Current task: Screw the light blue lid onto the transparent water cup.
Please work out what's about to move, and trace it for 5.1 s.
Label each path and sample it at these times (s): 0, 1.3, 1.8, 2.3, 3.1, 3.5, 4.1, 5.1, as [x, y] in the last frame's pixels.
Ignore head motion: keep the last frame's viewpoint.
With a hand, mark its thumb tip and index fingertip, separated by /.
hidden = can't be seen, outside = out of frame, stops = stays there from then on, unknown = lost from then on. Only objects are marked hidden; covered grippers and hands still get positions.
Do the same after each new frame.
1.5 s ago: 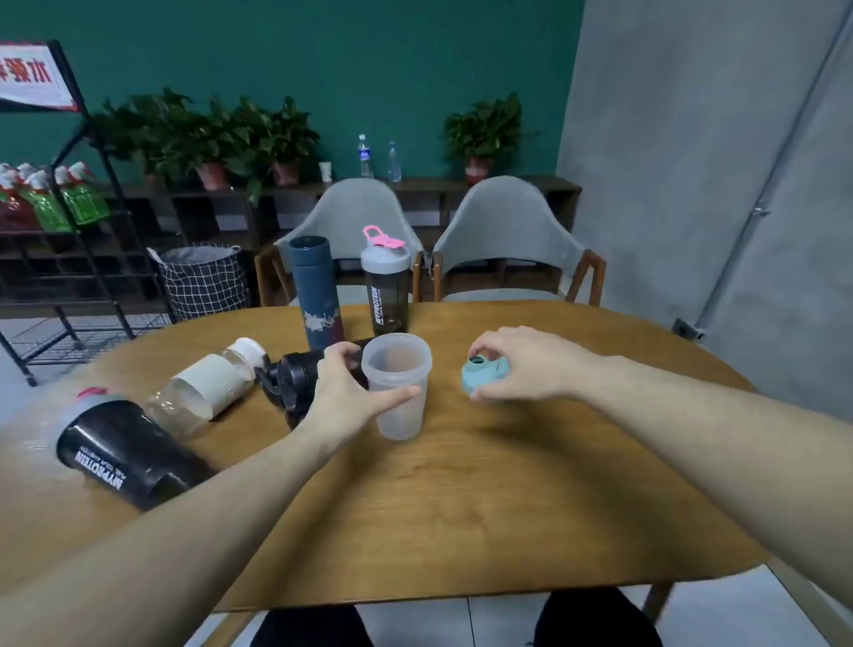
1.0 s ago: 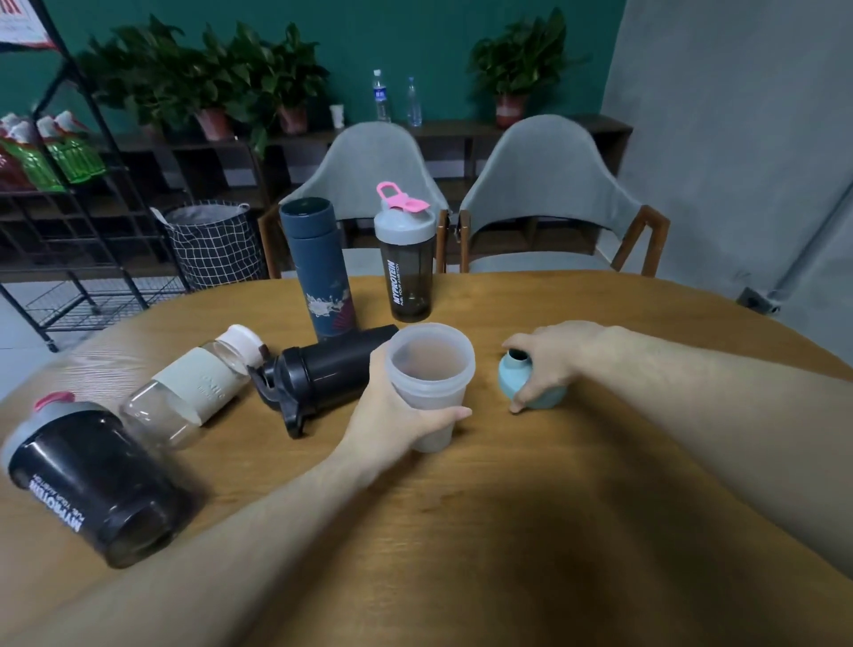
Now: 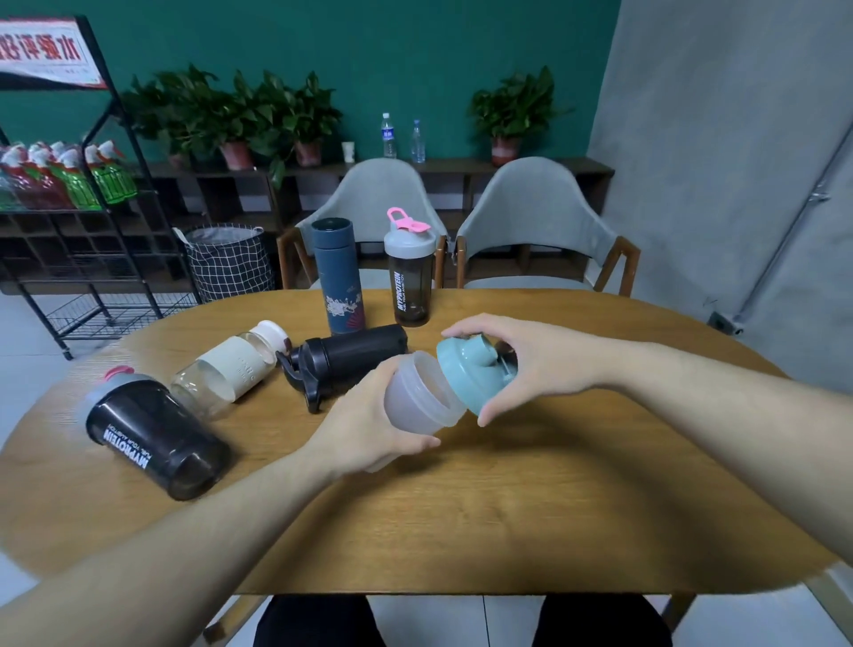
light blue shaker lid: [473, 371] [468, 407] [473, 418] [463, 403] [456, 395] [464, 405] [465, 401] [475, 395]
translucent plastic shaker cup: [416, 399] [428, 420] [428, 426] [423, 418] [415, 409] [424, 415] [423, 411] [429, 403]
left hand: [443, 446]/[421, 358] [447, 461]/[441, 363] [442, 470]/[448, 372] [443, 459]/[442, 361] [438, 450]/[435, 356] [445, 455]/[443, 358] [439, 450]/[445, 358] [444, 451]/[456, 352]
right hand: [480, 420]/[444, 334] [441, 414]/[433, 350] [460, 357]/[452, 382] [450, 426]/[442, 375] [461, 454]/[429, 351] [430, 395]/[465, 393] [438, 404]/[454, 375] [488, 348]/[461, 359]

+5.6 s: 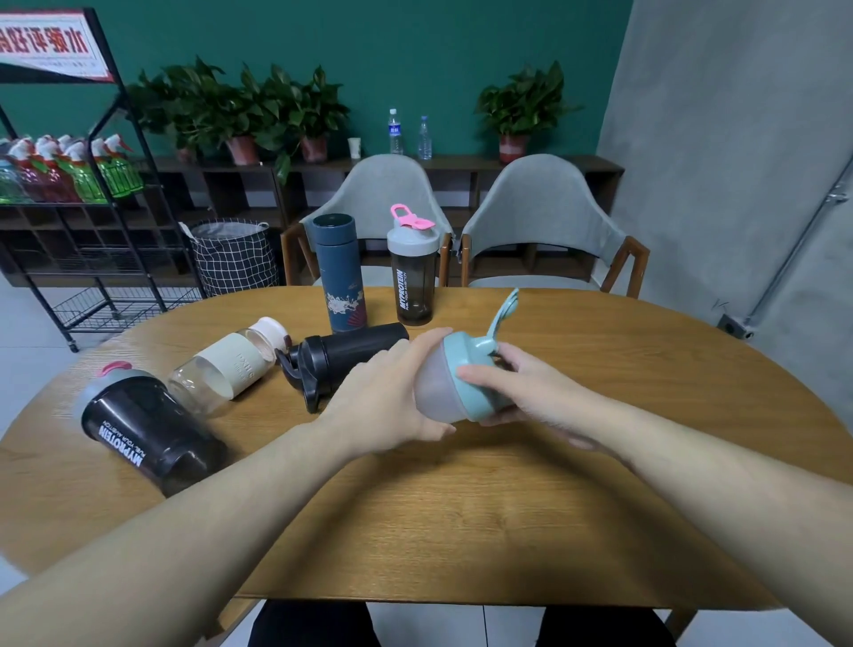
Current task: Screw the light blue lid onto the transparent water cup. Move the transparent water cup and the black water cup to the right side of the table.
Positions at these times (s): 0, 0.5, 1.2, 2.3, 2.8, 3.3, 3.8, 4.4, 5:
light blue shaker lid: [475, 375] [485, 367] [495, 359] [483, 361] [471, 368] [473, 328] [513, 305] [517, 321] [542, 351]
translucent plastic shaker cup: [435, 384] [431, 384] [444, 371] [444, 377] [434, 383] [448, 395] [487, 363] [500, 376] [533, 415]
solid black shaker bottle: [340, 358] [340, 358] [340, 358] [340, 358] [340, 358] [340, 358] [340, 358] [369, 348] [423, 414]
left hand: [453, 430]/[450, 325] [454, 427]/[454, 326] [455, 411]/[453, 318] [480, 424]/[463, 319] [465, 427]/[455, 331] [483, 393]/[444, 312] [420, 343]/[397, 285] [370, 384]/[363, 345] [392, 429]/[445, 382]
right hand: [456, 368]/[457, 351] [468, 367]/[480, 338] [481, 342]/[482, 339] [461, 372]/[482, 336] [497, 294]/[502, 306] [453, 373]/[489, 285] [491, 338]/[527, 278] [498, 354]/[527, 294] [522, 388]/[549, 321]

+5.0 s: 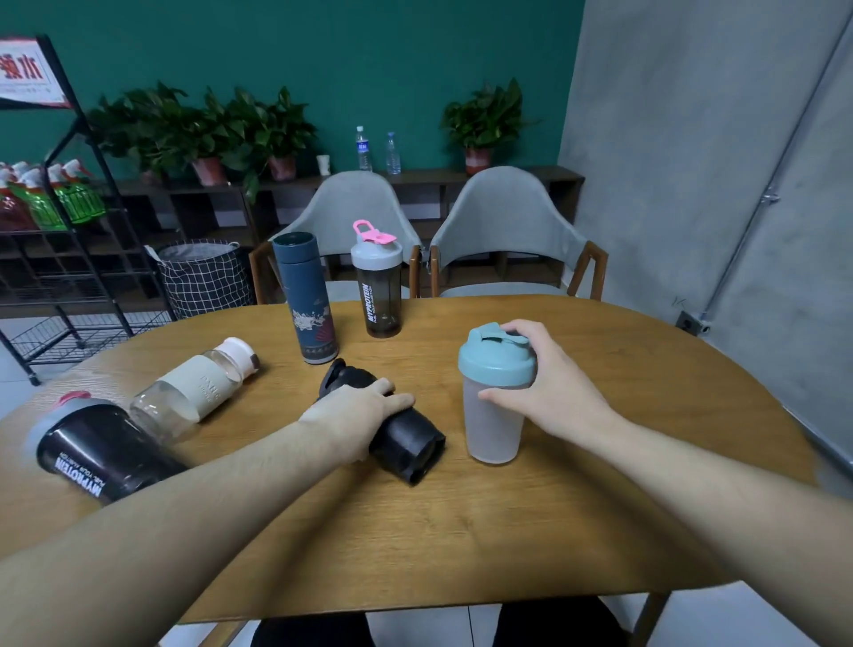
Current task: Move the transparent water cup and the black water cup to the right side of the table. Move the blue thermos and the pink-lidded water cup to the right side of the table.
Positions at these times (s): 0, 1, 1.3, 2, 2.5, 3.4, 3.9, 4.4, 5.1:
light blue shaker lid: [497, 355] [541, 364] [569, 335] [668, 269] [679, 272] [687, 270] stops
translucent plastic shaker cup: [493, 418] [531, 426] [552, 398] [648, 323] [657, 319] stops
solid black shaker bottle: [382, 423] [354, 415] [434, 352] [596, 286] [623, 288] [614, 282] stops
dark blue thermos: [305, 297] [305, 297] [305, 297] [305, 297] [305, 297] [305, 297] [305, 297] [305, 292] [332, 275]
dark shaker with grey lid and pink loop cap: [378, 283] [378, 283] [378, 283] [378, 283] [378, 283] [378, 283] [378, 283] [380, 282] [403, 276]
left hand: [359, 441]/[411, 391] [383, 415]/[324, 353] [456, 365]/[401, 320] [608, 318]/[567, 272] [631, 322]/[596, 273] [495, 326]/[478, 324] [361, 314]/[308, 307] [335, 292]/[286, 275] [360, 282]/[322, 260]
right hand: [481, 392]/[503, 326] [523, 403]/[547, 333] [550, 371]/[574, 309] [648, 295]/[675, 250] [659, 296]/[688, 255] [569, 305]/[587, 267] [442, 316]/[456, 280] [379, 302]/[408, 268] [382, 279]/[418, 255]

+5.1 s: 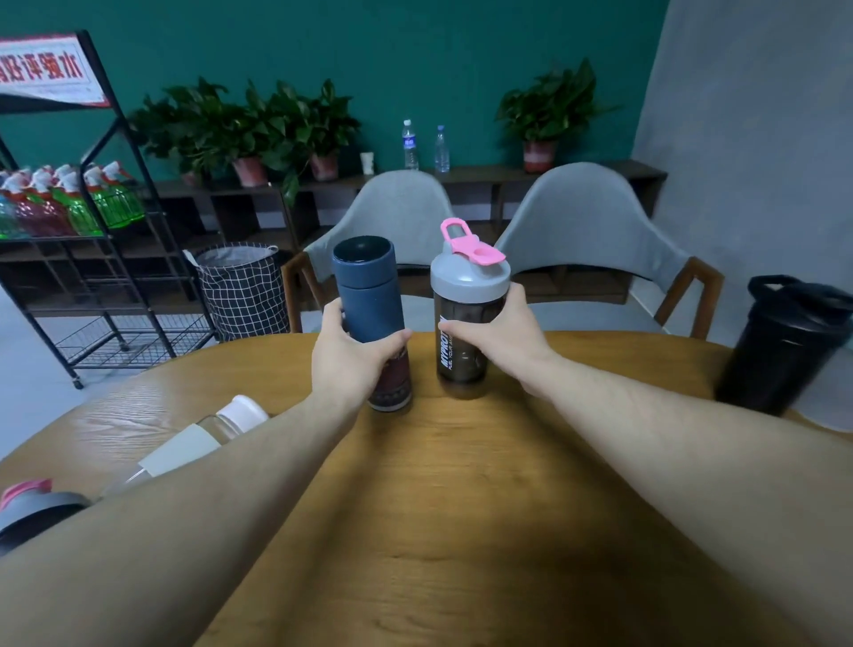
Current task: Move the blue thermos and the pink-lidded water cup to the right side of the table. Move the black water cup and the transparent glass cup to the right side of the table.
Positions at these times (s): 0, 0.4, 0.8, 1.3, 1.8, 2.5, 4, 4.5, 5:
dark blue thermos: [373, 321] [526, 340] [745, 395] outside outside outside stops
dark shaker with grey lid and pink loop cap: [468, 317] [636, 322] outside outside outside outside stops
black Myprotein shaker with grey lid and pink cap: [36, 516] hidden hidden hidden hidden hidden [138, 562] [176, 509] [489, 433]
glass bottle with pale sleeve and white cap: [183, 450] [183, 450] [183, 450] [183, 450] [183, 450] [183, 450] [215, 456] [301, 422] [623, 399]
left hand: [411, 330]/[360, 296] [582, 356]/[512, 305] [832, 432]/[723, 354] outside/[847, 363] outside/[847, 360] [846, 462]/[768, 427] [68, 529]/[4, 557] [127, 507]/[117, 484] [560, 480]/[465, 386]
right hand: [441, 325]/[489, 288] [607, 336]/[667, 290] outside outside outside outside [116, 460]/[196, 479] [242, 445]/[281, 436] [628, 471]/[690, 394]

